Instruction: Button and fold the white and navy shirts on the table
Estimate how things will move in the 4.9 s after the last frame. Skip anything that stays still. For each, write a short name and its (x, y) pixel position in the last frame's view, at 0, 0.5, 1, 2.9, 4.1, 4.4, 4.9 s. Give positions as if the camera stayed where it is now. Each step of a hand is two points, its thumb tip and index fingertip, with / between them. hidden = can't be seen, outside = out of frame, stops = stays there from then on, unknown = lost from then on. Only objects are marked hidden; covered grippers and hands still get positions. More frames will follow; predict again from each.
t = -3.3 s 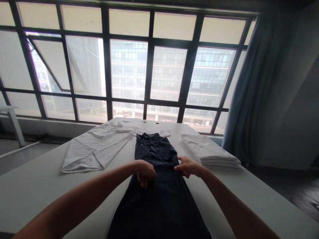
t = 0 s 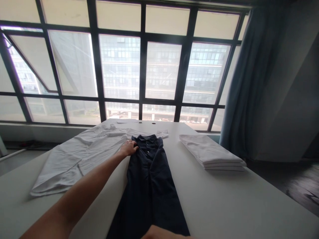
navy shirt: (149, 186) (148, 175) (148, 171) hidden (146, 194) (146, 194) (143, 194)
left hand: (137, 147)/(136, 145) (134, 139)/(135, 138) (143, 136)/(142, 136) (156, 179)/(161, 168) (122, 182)/(135, 175) (118, 200)/(137, 189) unknown

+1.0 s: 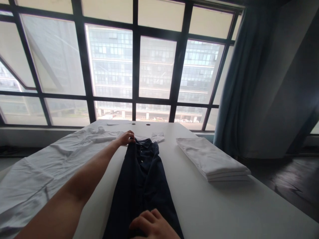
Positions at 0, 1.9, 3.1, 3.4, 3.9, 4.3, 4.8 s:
navy shirt: (141, 187) hidden (138, 235) (138, 235) outside (137, 193) (139, 194)
left hand: (135, 143)/(134, 141) (151, 208)/(157, 187) (104, 218)/(123, 203) outside/(125, 229) unknown

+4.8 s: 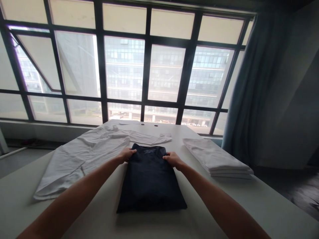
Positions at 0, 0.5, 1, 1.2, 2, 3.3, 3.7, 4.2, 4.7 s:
navy shirt: (151, 179) (151, 180) (151, 179) (151, 178) (152, 181) (150, 182) (149, 180) (149, 181) (157, 188)
left hand: (139, 149)/(137, 153) (133, 152)/(132, 152) (132, 152)/(133, 152) (132, 152)/(133, 152) (147, 167)/(149, 157) (145, 158)/(144, 152) (143, 158)/(140, 152) (145, 203)/(149, 182) (147, 182)/(147, 170)
right hand: (162, 157)/(163, 158) (173, 160)/(168, 158) (169, 159)/(167, 160) (165, 157)/(167, 159) (158, 157)/(159, 152) (156, 154)/(160, 149) (153, 156)/(157, 151) (158, 186)/(163, 172) (162, 160)/(165, 164)

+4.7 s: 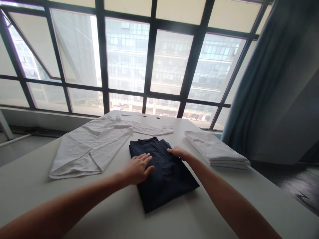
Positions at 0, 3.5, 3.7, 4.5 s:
navy shirt: (162, 173) (222, 152) stops
white button-up shirt: (92, 144) (160, 152) (161, 156) (162, 168)
left hand: (153, 167)/(152, 157) (133, 158)/(135, 149) (130, 153)/(133, 147) (120, 166)/(118, 163)
right hand: (166, 149)/(168, 153) (193, 127)/(194, 123) (173, 148)/(171, 143) (208, 170)/(204, 173)

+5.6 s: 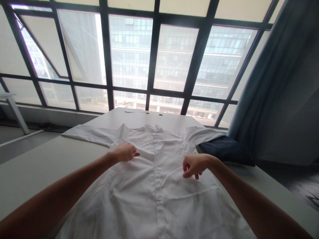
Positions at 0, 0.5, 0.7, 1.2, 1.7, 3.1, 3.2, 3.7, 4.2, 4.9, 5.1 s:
white button-up shirt: (156, 178) (156, 176) (155, 178) (156, 178) (156, 179) (159, 180) (158, 178) (157, 169) (156, 166) (156, 170) (156, 170)
left hand: (139, 155)/(133, 157) (153, 152)/(151, 153) (151, 153)/(151, 153) (154, 148)/(151, 150) (155, 148)/(152, 151) (151, 151)/(152, 147) (150, 144)/(150, 146) (150, 142)/(150, 142) (154, 139)/(151, 139) (155, 138)/(151, 141) unknown
right hand: (182, 179)/(187, 176) (156, 151)/(158, 149) (156, 152)/(156, 151) (156, 146)/(157, 149) (155, 147)/(154, 150) (156, 149)/(157, 150) (154, 143)/(157, 145) (156, 141)/(157, 140) (156, 140)/(155, 139) stops

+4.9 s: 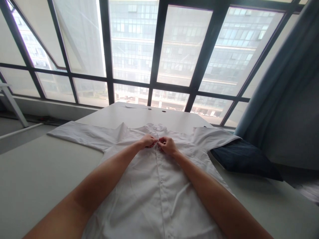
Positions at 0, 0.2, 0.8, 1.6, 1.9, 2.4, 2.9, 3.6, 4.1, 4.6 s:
white button-up shirt: (159, 181) (158, 180) (158, 180) (158, 180) (156, 178) (154, 172) (155, 168) stops
right hand: (158, 143)/(157, 142) (158, 142)/(156, 142) (157, 141)/(156, 142) (158, 141)/(158, 143) (166, 147)/(169, 142) (162, 132)/(161, 131) (162, 131)/(161, 129) (163, 128)/(165, 132) (168, 131)/(166, 130) unknown

